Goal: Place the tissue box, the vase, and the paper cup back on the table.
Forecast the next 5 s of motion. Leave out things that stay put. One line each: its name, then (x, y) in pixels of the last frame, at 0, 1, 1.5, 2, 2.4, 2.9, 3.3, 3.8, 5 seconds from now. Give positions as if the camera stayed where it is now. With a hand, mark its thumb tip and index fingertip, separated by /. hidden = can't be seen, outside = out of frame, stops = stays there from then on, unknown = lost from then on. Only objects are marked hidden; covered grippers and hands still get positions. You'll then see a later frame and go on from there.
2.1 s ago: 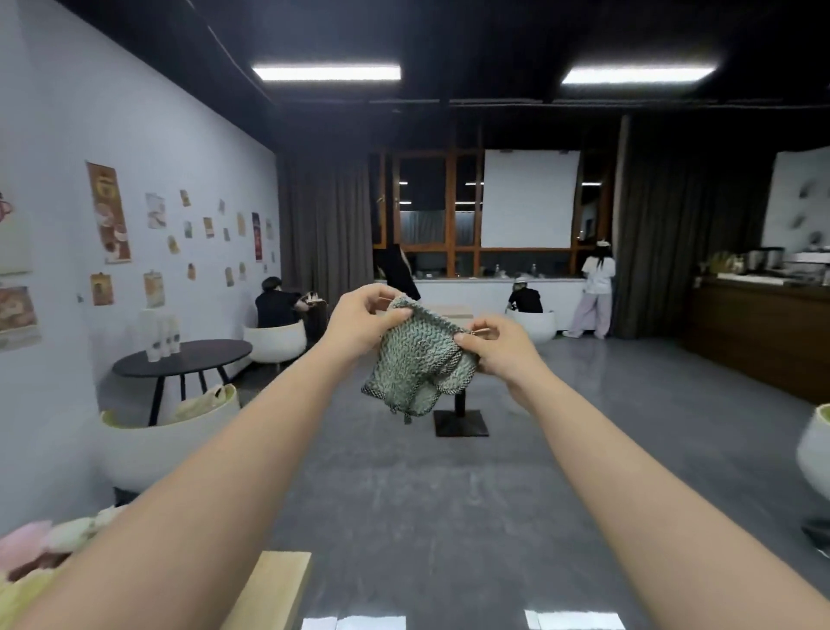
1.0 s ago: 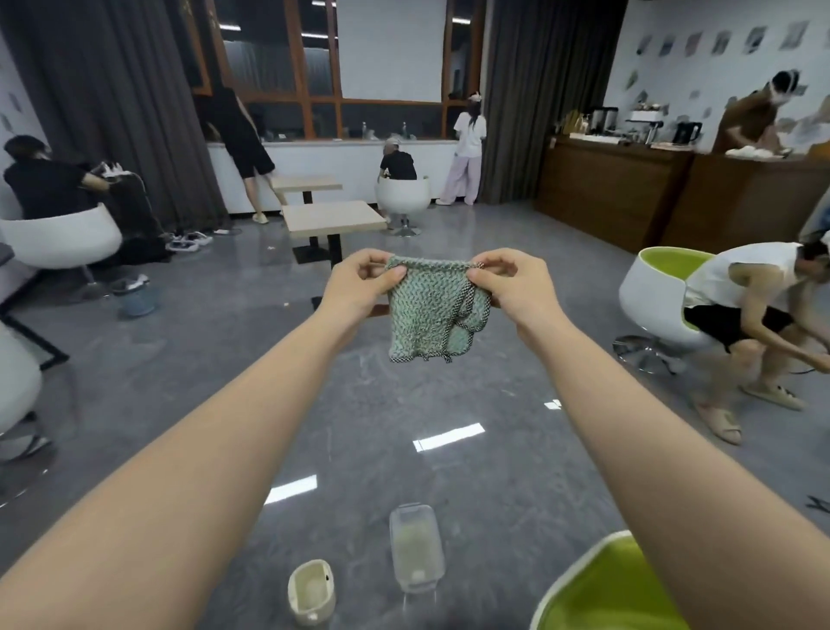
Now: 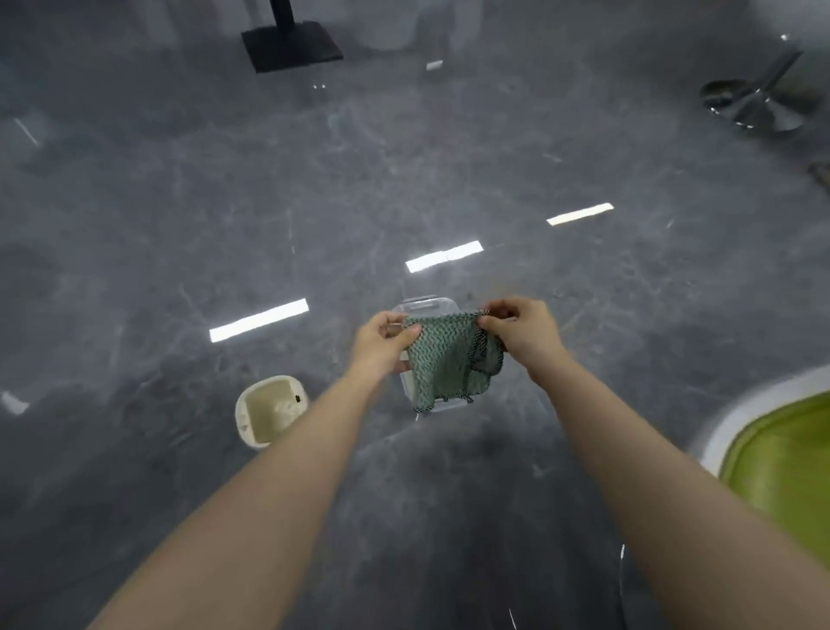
green mesh cloth: (451, 359) (437, 409) (442, 410) hidden hidden hidden hidden hidden hidden
left hand: (417, 328)/(411, 324) (429, 390)/(431, 370) (384, 286)/(376, 240) unknown
right hand: (479, 318)/(477, 311) (447, 389)/(449, 376) (445, 281)/(461, 239) unknown

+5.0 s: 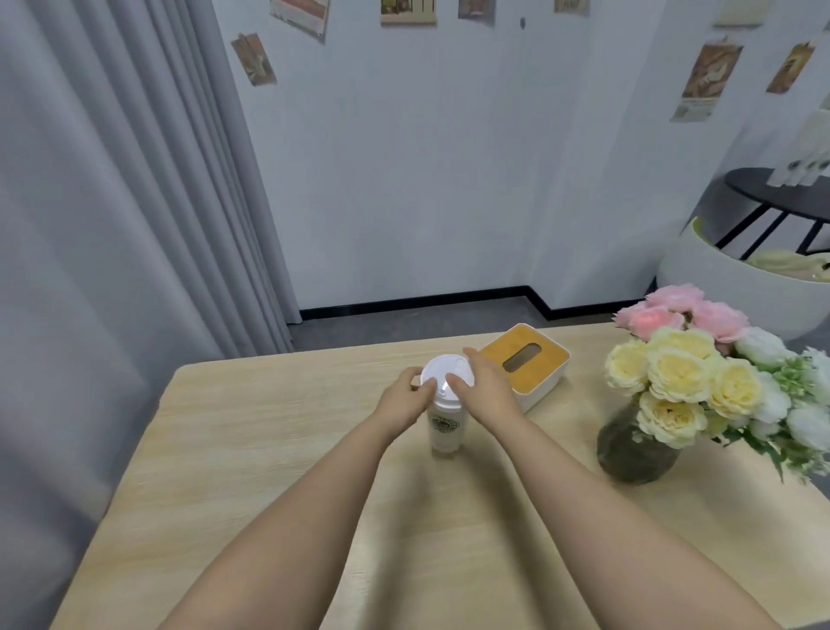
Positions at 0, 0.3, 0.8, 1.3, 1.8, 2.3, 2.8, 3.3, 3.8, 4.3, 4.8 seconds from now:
white lidded paper cup: (446, 407) (328, 373) (209, 361) (186, 353) stops
dark glass vase with flowers: (694, 394) (694, 394) (694, 394) (694, 394) (694, 394) (694, 394) (694, 394) (694, 394) (675, 392) (671, 392) (568, 376)
left hand: (432, 380)/(429, 369) (304, 350)/(301, 344) (176, 345)/(177, 340) (149, 335)/(150, 330) (141, 338)/(137, 337) (149, 349)/(139, 350) (301, 358)/(294, 347) (515, 429)/(505, 406) (639, 472)/(621, 433) (654, 482)/(635, 454) (553, 475)/(525, 423)
right hand: (450, 372)/(466, 344) (327, 342)/(345, 335) (200, 334)/(207, 323) (172, 323)/(190, 318) (164, 324)/(185, 317) (206, 324)/(234, 313) (354, 355)/(381, 341) (566, 437)/(590, 434) (641, 448)/(677, 440) (647, 440)/(664, 432) (538, 434)/(560, 419)

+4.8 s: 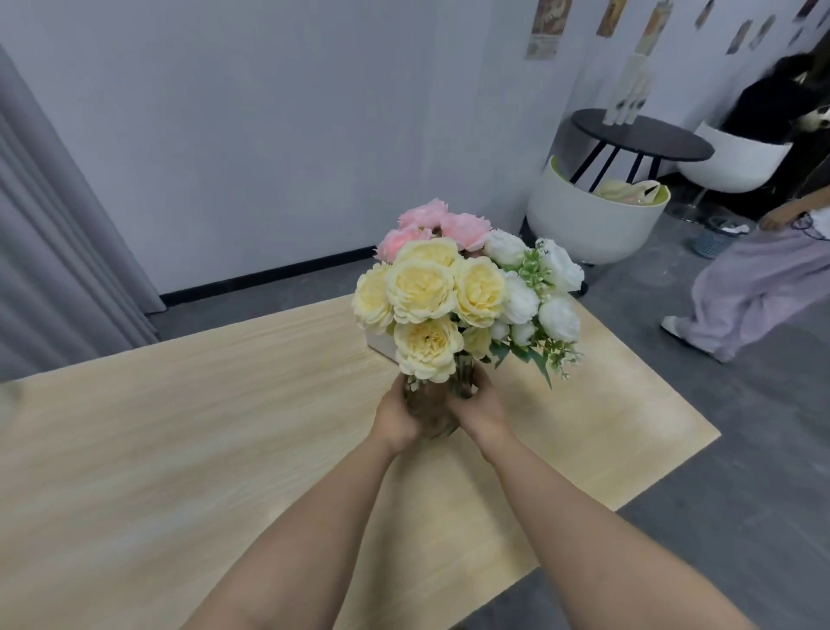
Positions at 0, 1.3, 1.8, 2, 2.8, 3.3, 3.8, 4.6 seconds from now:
dark glass vase with flowers: (456, 317) (51, 284) (43, 291) (32, 297) (25, 303) stops
white tissue box with orange lid: (381, 346) (381, 346) (381, 346) (381, 346) (381, 346) (408, 319) (406, 325) (219, 392)
left hand: (453, 418)/(421, 372) (72, 382)/(43, 361) (75, 392)/(53, 375) (69, 395)/(41, 376) (299, 349)/(282, 340) (392, 326)/(351, 320) (404, 338)/(370, 323) (179, 430)/(136, 408)
right hand: (434, 381)/(454, 361) (23, 361)/(66, 329) (23, 374)/(63, 339) (39, 381)/(97, 335) (336, 318)/(356, 297) (425, 291)/(441, 276) (429, 307)/(444, 287) (252, 369)/(262, 339)

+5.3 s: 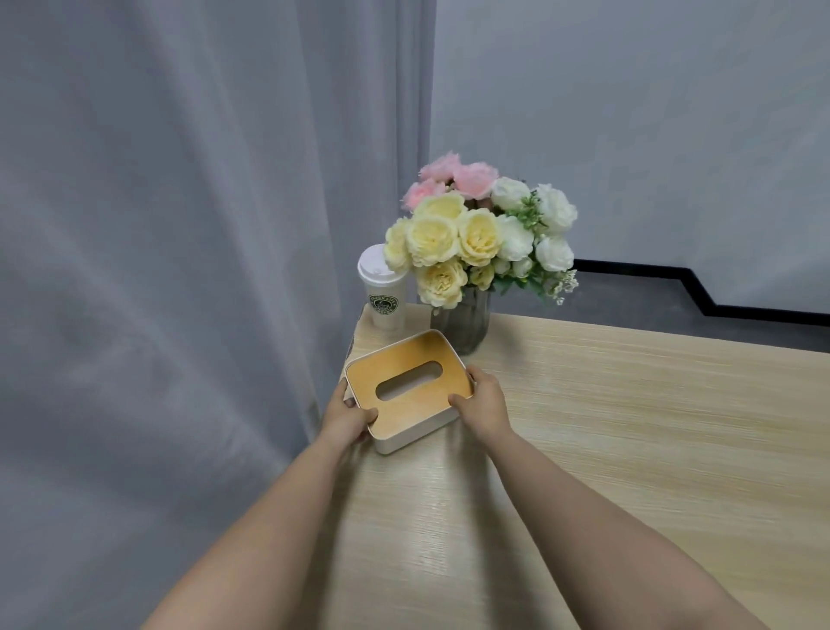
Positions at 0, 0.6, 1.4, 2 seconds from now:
left hand: (374, 416)/(354, 377) (381, 413)/(364, 377) (388, 419)/(397, 383) (395, 407)/(378, 370)

